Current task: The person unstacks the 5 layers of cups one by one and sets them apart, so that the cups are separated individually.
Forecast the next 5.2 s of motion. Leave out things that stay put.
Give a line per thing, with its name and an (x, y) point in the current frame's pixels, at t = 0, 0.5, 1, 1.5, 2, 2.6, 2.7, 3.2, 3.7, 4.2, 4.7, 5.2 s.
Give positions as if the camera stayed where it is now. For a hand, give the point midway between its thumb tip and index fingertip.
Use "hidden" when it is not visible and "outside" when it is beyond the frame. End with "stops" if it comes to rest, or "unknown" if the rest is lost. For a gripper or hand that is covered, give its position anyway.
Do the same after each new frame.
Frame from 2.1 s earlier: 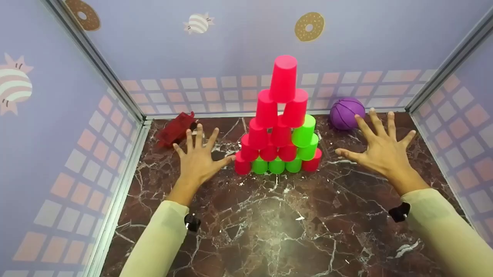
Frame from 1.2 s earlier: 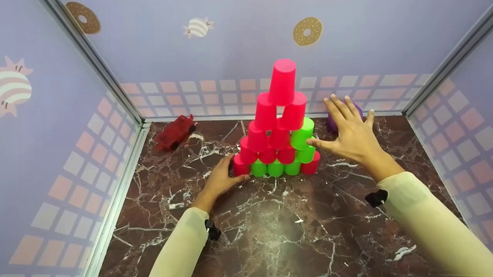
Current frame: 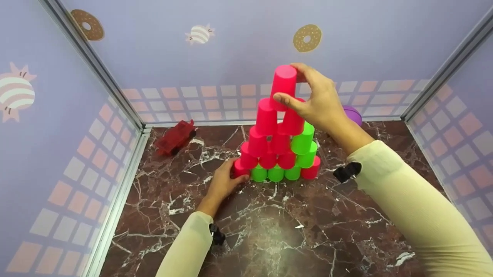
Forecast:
pink plastic cup: (283, 87) (288, 84) (321, 79) (344, 102) (345, 139) (340, 153) stops
right hand: (278, 80) (284, 77) (316, 71) (339, 94) (342, 133) (338, 148) (338, 149) (339, 150) (339, 150) (339, 148) (341, 128) (319, 111)

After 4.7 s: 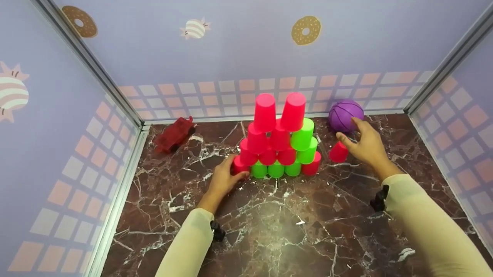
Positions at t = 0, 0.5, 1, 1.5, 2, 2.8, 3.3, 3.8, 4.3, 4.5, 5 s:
pink plastic cup: (293, 112) (293, 112) (293, 112) (293, 110) (302, 107) (331, 106) (346, 118) (359, 128) (365, 136) (361, 143) (358, 149)
right hand: (341, 123) (318, 106) (295, 104) (288, 104) (299, 100) (328, 98) (344, 110) (357, 121) (363, 130) (359, 137) (357, 143)

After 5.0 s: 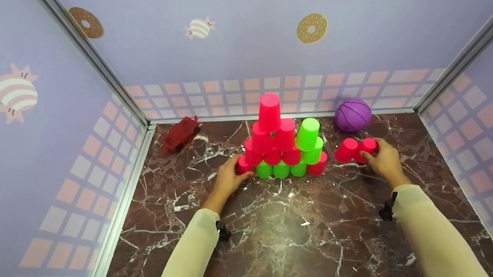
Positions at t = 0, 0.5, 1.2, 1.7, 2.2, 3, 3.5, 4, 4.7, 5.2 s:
pink plastic cup: (270, 112) (270, 112) (270, 112) (270, 112) (270, 112) (270, 112) (270, 111) (283, 104) (315, 95) (338, 103)
right hand: (364, 143) (364, 141) (368, 129) (348, 104) (301, 97) (267, 103) (265, 102) (277, 95) (313, 86) (336, 94)

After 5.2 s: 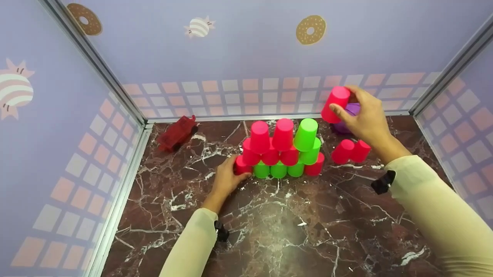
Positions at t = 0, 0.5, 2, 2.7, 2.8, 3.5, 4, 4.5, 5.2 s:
pink plastic cup: (336, 105) (359, 119) (385, 140) (379, 147) stops
right hand: (334, 96) (357, 109) (385, 132) (381, 142) (381, 141) (383, 132) (360, 114) (327, 112) (305, 126)

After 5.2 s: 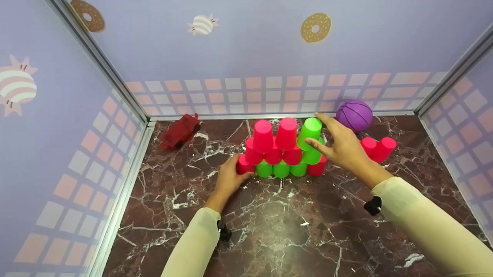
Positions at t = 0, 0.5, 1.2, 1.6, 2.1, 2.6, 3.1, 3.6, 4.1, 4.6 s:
green plastic cup: (310, 134) (313, 131) (347, 136) (351, 151) (353, 162) (359, 166) (380, 166) (389, 167) stops
right hand: (309, 125) (312, 123) (348, 127) (351, 143) (352, 155) (358, 158) (380, 158) (389, 160) (393, 154) (364, 126)

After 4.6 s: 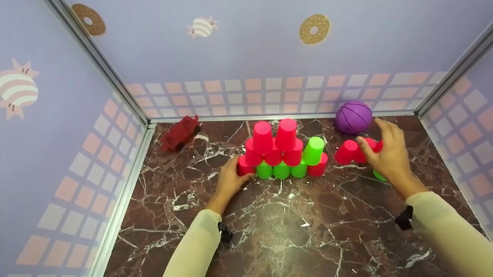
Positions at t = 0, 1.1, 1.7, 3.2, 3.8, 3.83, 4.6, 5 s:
pink plastic cup: (286, 135) (286, 135) (306, 128) (370, 157) (367, 165) (367, 165) (363, 168) (363, 168)
right hand: (363, 127) (283, 125) (306, 117) (370, 149) (368, 156) (368, 156) (366, 148) (348, 135)

